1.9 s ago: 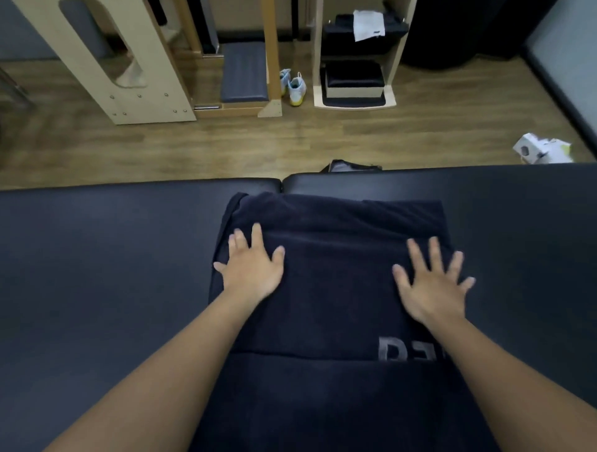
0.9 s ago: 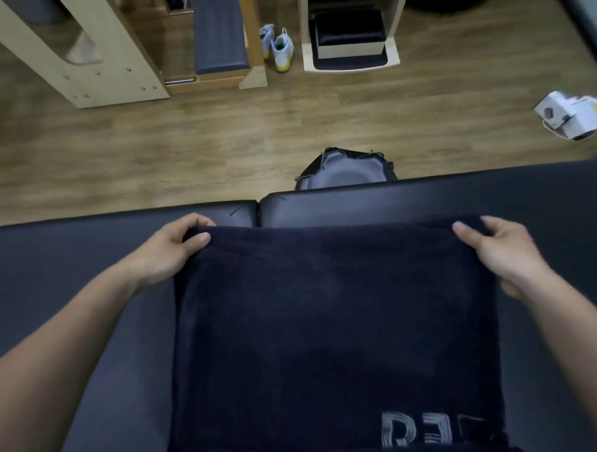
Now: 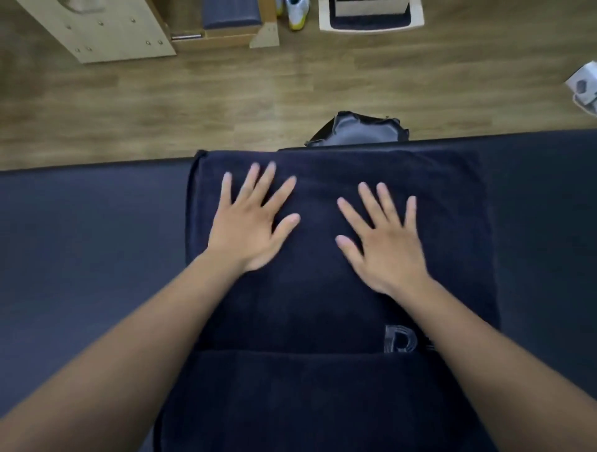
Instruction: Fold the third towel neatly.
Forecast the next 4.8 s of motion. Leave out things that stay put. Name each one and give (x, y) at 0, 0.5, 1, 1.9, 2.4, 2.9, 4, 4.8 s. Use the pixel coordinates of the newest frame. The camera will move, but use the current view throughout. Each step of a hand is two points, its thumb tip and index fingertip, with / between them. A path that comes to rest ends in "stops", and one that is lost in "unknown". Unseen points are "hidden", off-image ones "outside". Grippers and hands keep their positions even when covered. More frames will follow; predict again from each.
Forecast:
navy towel with white logo: (338, 308) (341, 329) (339, 339) (346, 362) (354, 416) (351, 399) (354, 361) outside
left hand: (288, 210)/(280, 173) (285, 297)/(282, 254) (283, 409)/(281, 354) outside outside/(237, 418) outside/(262, 449) outside/(260, 379) outside
right hand: (345, 233)/(349, 197) (353, 302)/(358, 259) (359, 397)/(366, 349) outside outside/(462, 427) outside/(433, 448) outside/(445, 373) outside

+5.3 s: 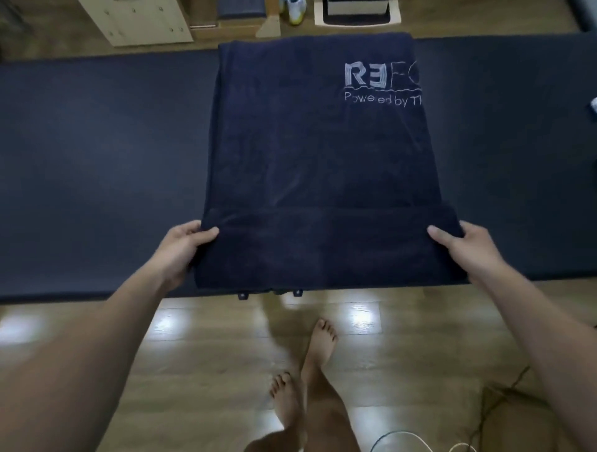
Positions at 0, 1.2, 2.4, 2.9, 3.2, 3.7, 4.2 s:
navy towel with white logo: (323, 166) (328, 187) (328, 185) (325, 185) (325, 184) (330, 193) (325, 201)
left hand: (218, 229)/(226, 226) (215, 317)/(227, 298) (203, 242)/(203, 254) (313, 297)/(307, 262) (254, 323)/(265, 260) (201, 310)/(219, 272) (199, 259)/(208, 249)
right hand: (427, 228)/(428, 225) (476, 323)/(450, 289) (444, 272)/(440, 276) (351, 290)/(352, 260) (372, 282)/(376, 237) (440, 290)/(455, 277) (492, 285)/(459, 282)

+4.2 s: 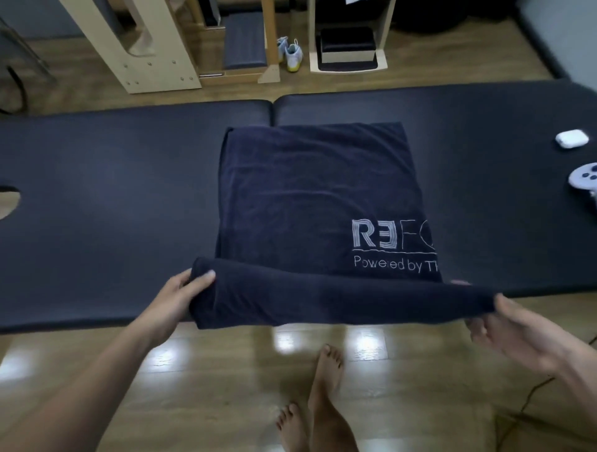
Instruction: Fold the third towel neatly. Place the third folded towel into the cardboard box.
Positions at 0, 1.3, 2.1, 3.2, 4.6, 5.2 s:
navy towel with white logo: (328, 228) (333, 239) (324, 233) (327, 224) (383, 235) outside
left hand: (222, 281)/(226, 273) (227, 310)/(232, 276) (238, 303)/(247, 254) (279, 207)/(263, 198) (294, 183)/(294, 177) outside
right hand: (477, 299)/(452, 299) (458, 293)/(449, 263) (424, 284)/(418, 234) (344, 205)/(354, 197) (497, 277)/(488, 280) outside

